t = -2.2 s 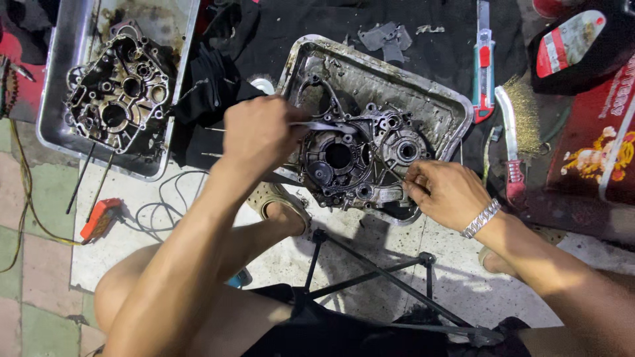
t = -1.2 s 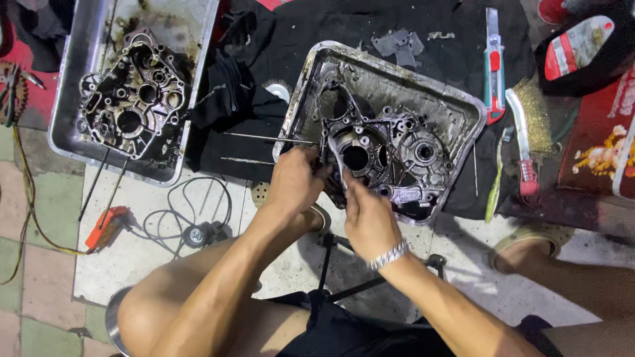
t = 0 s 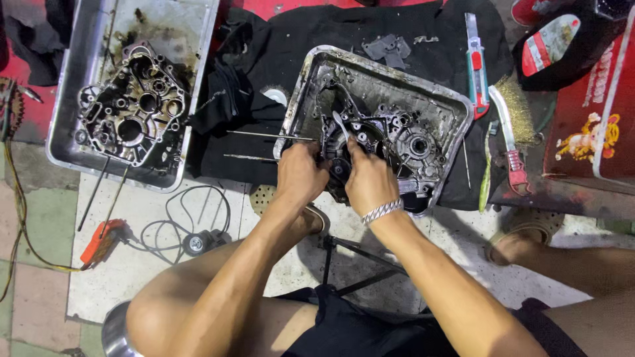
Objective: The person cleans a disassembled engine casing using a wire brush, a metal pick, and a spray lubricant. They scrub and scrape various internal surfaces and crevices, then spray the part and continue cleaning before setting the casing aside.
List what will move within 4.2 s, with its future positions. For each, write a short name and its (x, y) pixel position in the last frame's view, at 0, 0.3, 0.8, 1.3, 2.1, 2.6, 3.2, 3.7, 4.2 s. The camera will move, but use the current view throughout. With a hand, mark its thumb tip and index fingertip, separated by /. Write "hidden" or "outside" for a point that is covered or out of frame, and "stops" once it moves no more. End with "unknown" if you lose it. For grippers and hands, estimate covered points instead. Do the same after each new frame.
small gray toothbrush-style brush: (349, 142) (350, 142) (362, 144) (365, 143) (363, 134) (460, 128) (454, 160) stops
thin metal pick: (466, 164) (466, 164) (466, 164) (466, 164) (466, 164) (468, 155) (469, 147) (481, 126) (391, 142)
right hand: (359, 164)/(352, 138) (358, 170)/(354, 138) (377, 176)/(368, 149) (375, 169)/(370, 145) (372, 156)/(364, 134) (468, 143)/(474, 135) (470, 160)/(479, 156) (461, 140)/(466, 140) (369, 127)/(377, 132)

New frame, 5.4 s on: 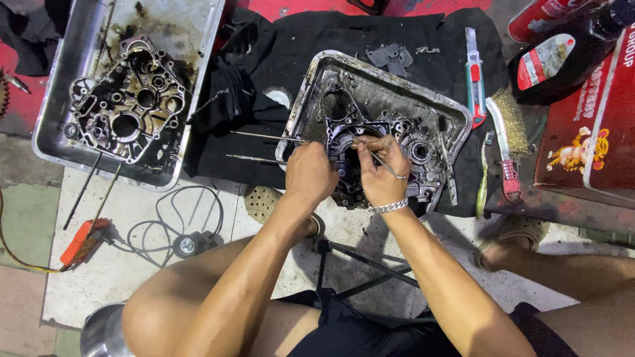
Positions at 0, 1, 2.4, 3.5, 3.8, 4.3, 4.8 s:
engine casing half with two long studs and a round black roller: (372, 159) (368, 162) (372, 155) (371, 147) stops
thin metal pick: (380, 161) (383, 123) (385, 88) (376, 102) (369, 126) (375, 106) (374, 117)
left hand: (329, 171)/(322, 163) (325, 169)/(322, 163) (332, 172)/(326, 160) (333, 168)/(326, 144) stops
right hand: (364, 144)/(369, 149) (370, 120)/(373, 118) (368, 103)/(376, 101) (351, 118)/(357, 117) (349, 130)/(355, 132) (352, 122)/(358, 121) (350, 123)/(355, 122)

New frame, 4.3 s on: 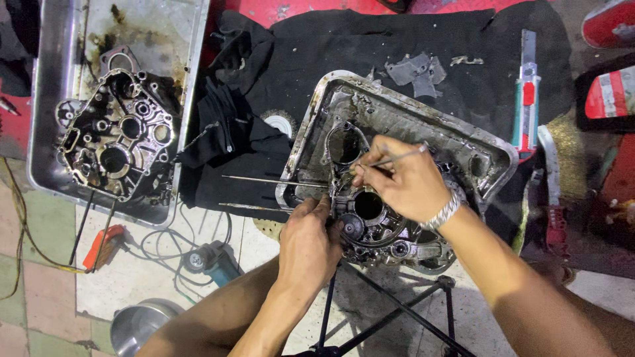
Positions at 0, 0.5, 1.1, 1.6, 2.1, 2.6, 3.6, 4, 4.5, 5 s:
thin metal pick: (390, 160) (388, 179) (383, 168) (374, 163) (384, 164) (377, 155) (351, 109) (353, 115) (349, 111) (353, 143)
left hand: (337, 225)/(327, 194) (337, 224)/(326, 191) (336, 228)/(327, 199) (336, 227)/(330, 206) (335, 228)/(329, 205) (330, 227)/(327, 204) (329, 229)/(329, 209) (332, 228)/(330, 213) stops
right hand: (361, 169)/(368, 170) (357, 173)/(363, 174) (363, 153)/(371, 153) (358, 151)/(359, 143) (358, 153)/(364, 150) (356, 144)/(362, 147) (343, 117)/(349, 120) (337, 126)/(341, 129) (338, 119)/(337, 122) (334, 156)/(345, 159)

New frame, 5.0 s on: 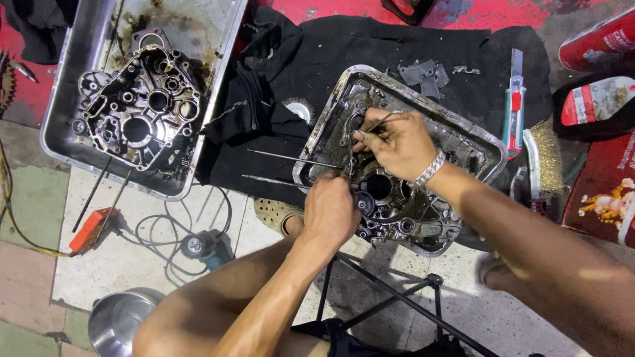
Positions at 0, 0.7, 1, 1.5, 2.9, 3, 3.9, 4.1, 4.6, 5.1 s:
thin metal pick: (377, 124) (385, 112) (388, 120) (391, 134) (395, 115) stops
left hand: (346, 206)/(344, 194) (347, 204)/(347, 184) (349, 202)/(344, 179) (348, 206)/(345, 186) (349, 208)/(346, 200) (350, 209)/(347, 200) (352, 207)/(348, 196) stops
right hand: (359, 135)/(369, 139) (378, 115)/(381, 110) (377, 127)/(382, 122) (372, 139)/(374, 137) (380, 115)/(381, 114) stops

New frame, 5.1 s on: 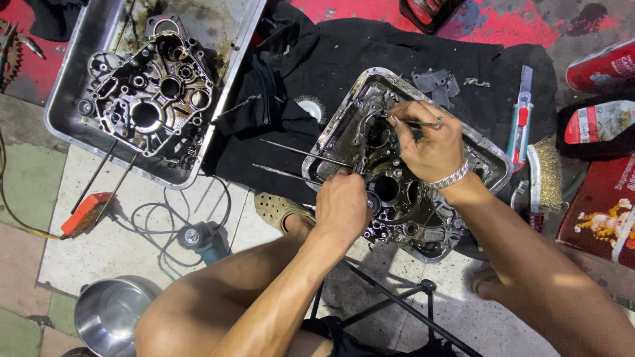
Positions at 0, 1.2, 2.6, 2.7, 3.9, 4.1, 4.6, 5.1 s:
thin metal pick: (415, 122) (415, 122) (425, 113) (431, 116) (416, 140) stops
left hand: (361, 206)/(356, 194) (358, 203)/(355, 194) (363, 201)/(359, 190) (362, 201)/(360, 190) (364, 199)/(361, 190) (366, 200)/(361, 191) (366, 192)/(361, 188) (365, 193)/(362, 186)
right hand: (395, 117)/(400, 115) (400, 121)/(401, 117) (410, 112)/(411, 113) (410, 111)/(411, 112) (396, 126)/(399, 128) stops

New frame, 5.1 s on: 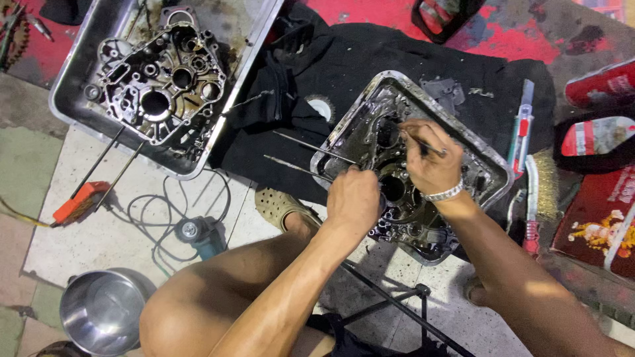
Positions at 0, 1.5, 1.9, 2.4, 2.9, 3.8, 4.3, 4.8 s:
thin metal pick: (424, 144) (437, 141) (434, 117) (428, 123) (443, 123) (424, 113) (428, 106) (441, 111)
right hand: (403, 129)/(404, 130) (418, 126)/(421, 128) (424, 120)/(421, 117) (421, 120)/(412, 114) (425, 120)/(426, 119) (417, 115)/(416, 113) (418, 108)/(416, 107) (423, 109)/(424, 112)

